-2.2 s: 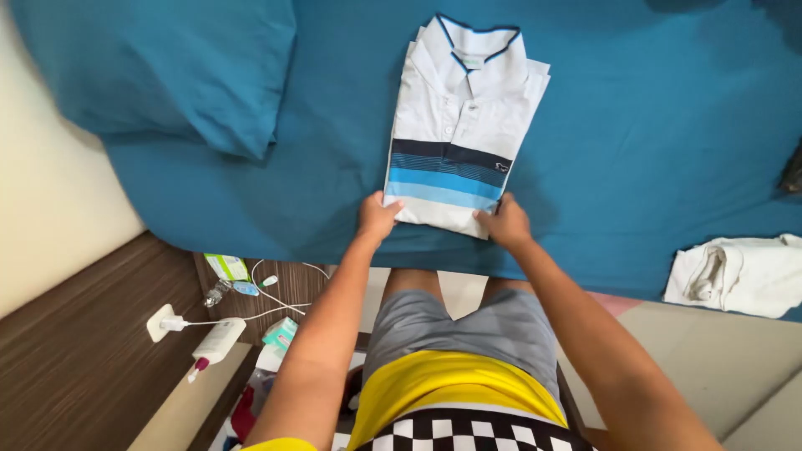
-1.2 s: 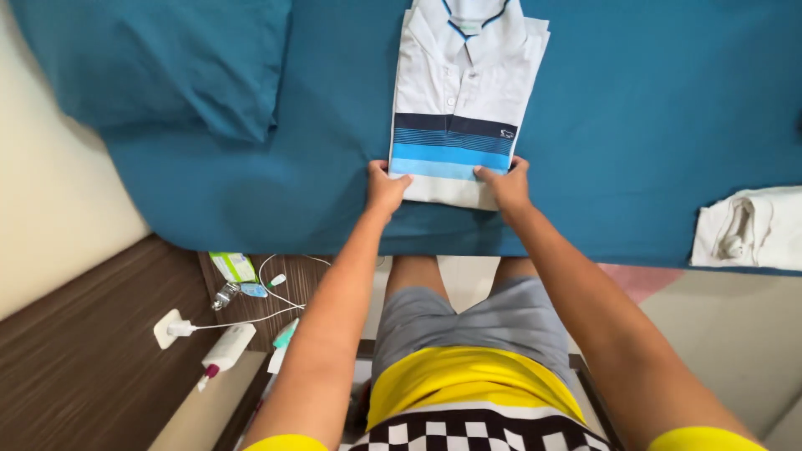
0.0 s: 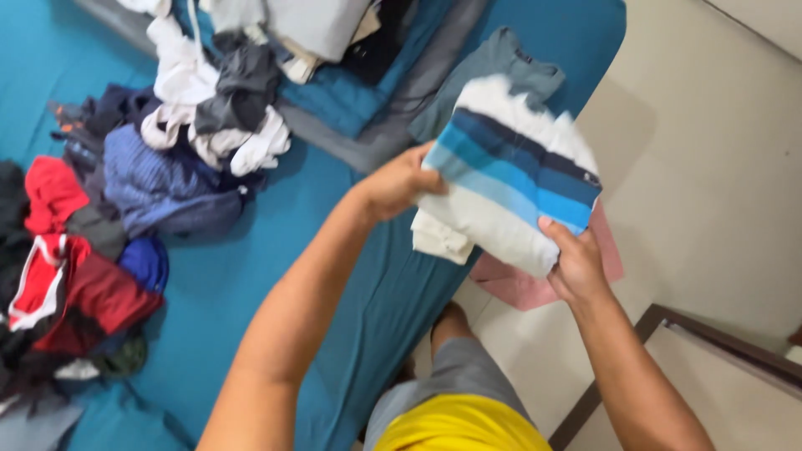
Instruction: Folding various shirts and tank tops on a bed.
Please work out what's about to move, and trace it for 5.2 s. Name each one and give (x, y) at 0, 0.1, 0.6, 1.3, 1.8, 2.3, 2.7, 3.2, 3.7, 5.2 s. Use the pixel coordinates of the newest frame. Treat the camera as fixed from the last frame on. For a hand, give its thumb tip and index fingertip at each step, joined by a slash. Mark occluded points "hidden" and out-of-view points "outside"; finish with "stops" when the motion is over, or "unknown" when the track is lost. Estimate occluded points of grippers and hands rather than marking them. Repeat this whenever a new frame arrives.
white polo shirt with blue stripes: (511, 173) (540, 124) (525, 114) stops
red and black tank top with white trim: (85, 294) (85, 294) (85, 294) (85, 294) (85, 294) (85, 294) (85, 294) (56, 320) (41, 322) outside
left hand: (441, 189)/(466, 150) (471, 136)/(496, 103) (454, 189)/(437, 187) (316, 393)/(314, 394) outside outside outside (94, 367)/(88, 369) (88, 381)/(86, 374) outside
right hand: (543, 221)/(538, 199) (562, 179)/(558, 158) (550, 128)/(556, 134) (513, 305)/(515, 306) (426, 393)/(430, 380) (431, 357)/(438, 350) (427, 327)/(434, 321) unknown

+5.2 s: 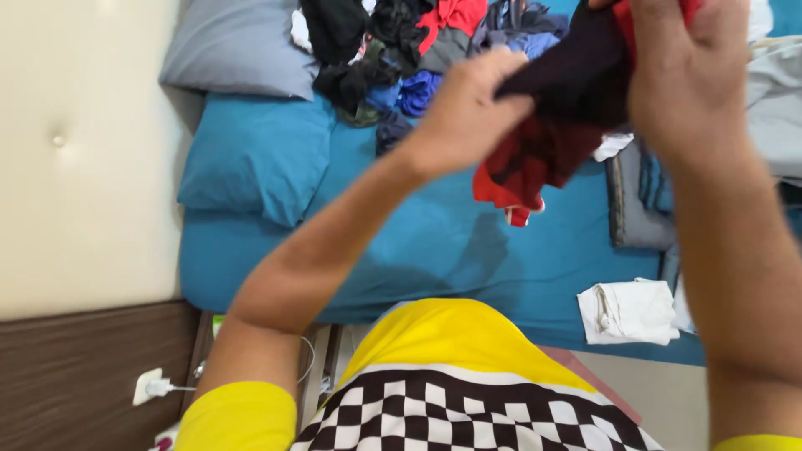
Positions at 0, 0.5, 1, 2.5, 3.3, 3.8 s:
red and black tank top with white trim: (558, 119) (526, 62) (449, 105) (421, 146) (453, 224) (444, 228)
right hand: outside/(619, 12) (635, 16)/(636, 32) (582, 36)/(570, 66) (499, 70)/(484, 96) (474, 205)/(452, 196) (468, 221)/(448, 199)

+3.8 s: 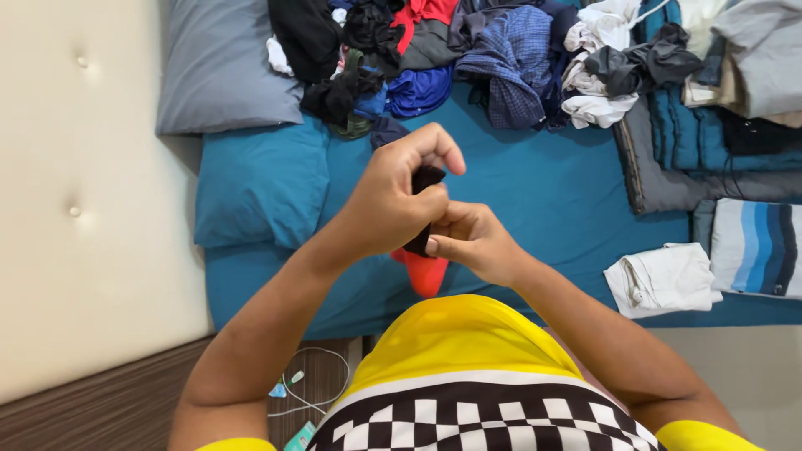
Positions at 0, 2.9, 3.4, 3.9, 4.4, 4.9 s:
red and black tank top with white trim: (424, 244) (395, 166) (425, 166) (538, 139) (501, 139) (492, 290)
left hand: (434, 188)/(448, 173) (245, 120)/(260, 108) (402, 143)/(365, 108) (393, 208)/(378, 210) (336, 157)/(334, 153) (339, 278)/(343, 274)

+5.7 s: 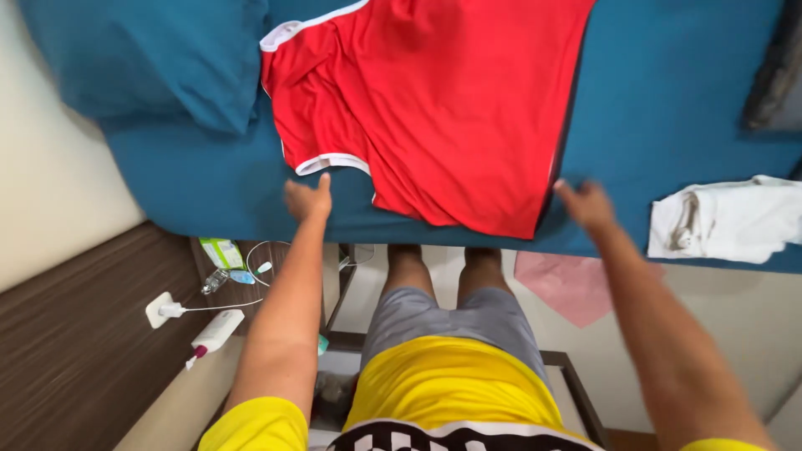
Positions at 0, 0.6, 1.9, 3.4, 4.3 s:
red and black tank top with white trim: (445, 106) (455, 105) (457, 45) (459, 101) (463, 62)
left hand: (327, 176)/(287, 181) (278, 161)/(268, 167) (327, 50)/(286, 15) (405, 197)/(404, 206) (245, 16)/outside
right hand: (556, 184)/(577, 196) (583, 198)/(597, 210) (611, 41)/(639, 22) (585, 191)/(591, 203) outside

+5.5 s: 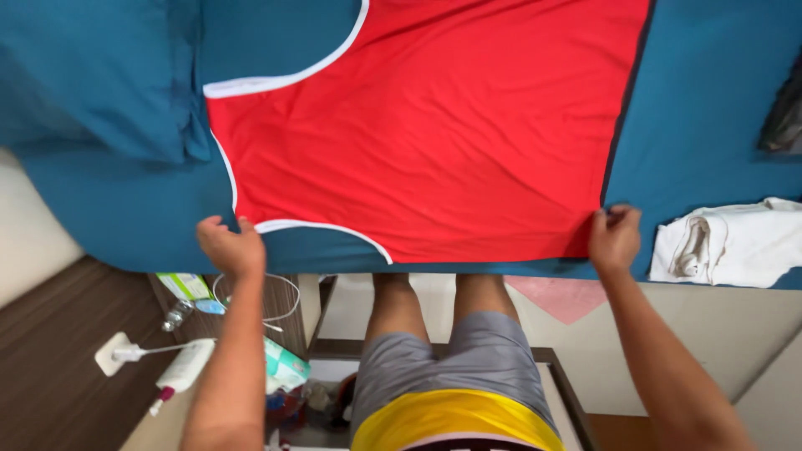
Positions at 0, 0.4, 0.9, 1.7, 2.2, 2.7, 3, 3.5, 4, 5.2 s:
red and black tank top with white trim: (445, 132) (459, 138) (521, 157) (470, 120) (450, 132) (432, 92) (450, 88) (454, 96) (453, 100) (460, 103)
left hand: (251, 217)/(236, 218) (560, 99)/(586, 79) (626, 2)/outside (479, 161)/(468, 159) (401, 235)/(402, 240) (372, 94)/(371, 107) (315, 189)/(292, 167) (262, 186)/(257, 181) (265, 183)/(259, 181) (351, 137)/(335, 128)
right hand: (598, 210)/(610, 213) (596, 233)/(606, 236) (610, 247)/(620, 243) (595, 240)/(606, 244) (586, 243)/(588, 257) (634, 118)/(624, 126) (612, 163)/(620, 164) (626, 162)/(641, 167) (612, 172)/(629, 173) (626, 122)/(646, 115)

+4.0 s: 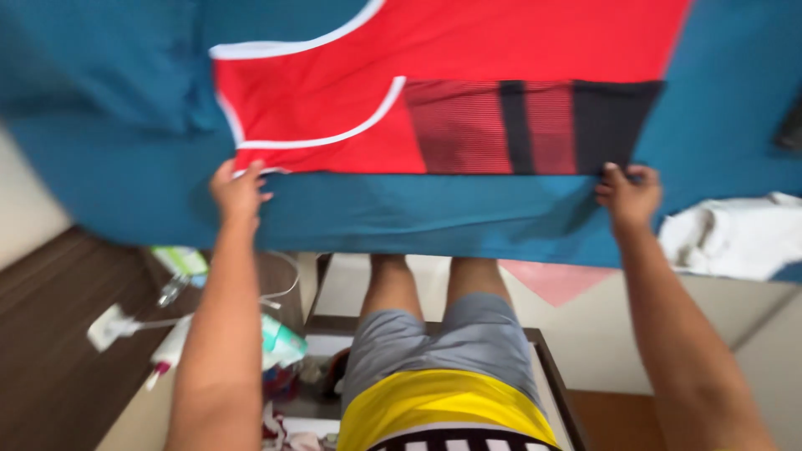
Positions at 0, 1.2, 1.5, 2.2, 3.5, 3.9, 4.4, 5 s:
red and black tank top with white trim: (457, 85) (464, 89) (474, 85) (480, 98) (446, 107) (450, 105) (458, 102) (447, 103)
left hand: (258, 162)/(252, 160) (352, 118)/(337, 108) outside (436, 97)/(438, 98) (253, 64)/(253, 53) (231, 72)/(226, 56) (276, 108)/(264, 51) (336, 178)/(327, 155)
right hand: (610, 167)/(626, 169) (630, 116)/(650, 111) (673, 18)/outside (690, 105)/(691, 104) (620, 125)/(631, 94) (523, 126)/(530, 80) (642, 90)/(682, 55) (623, 101)/(635, 81)

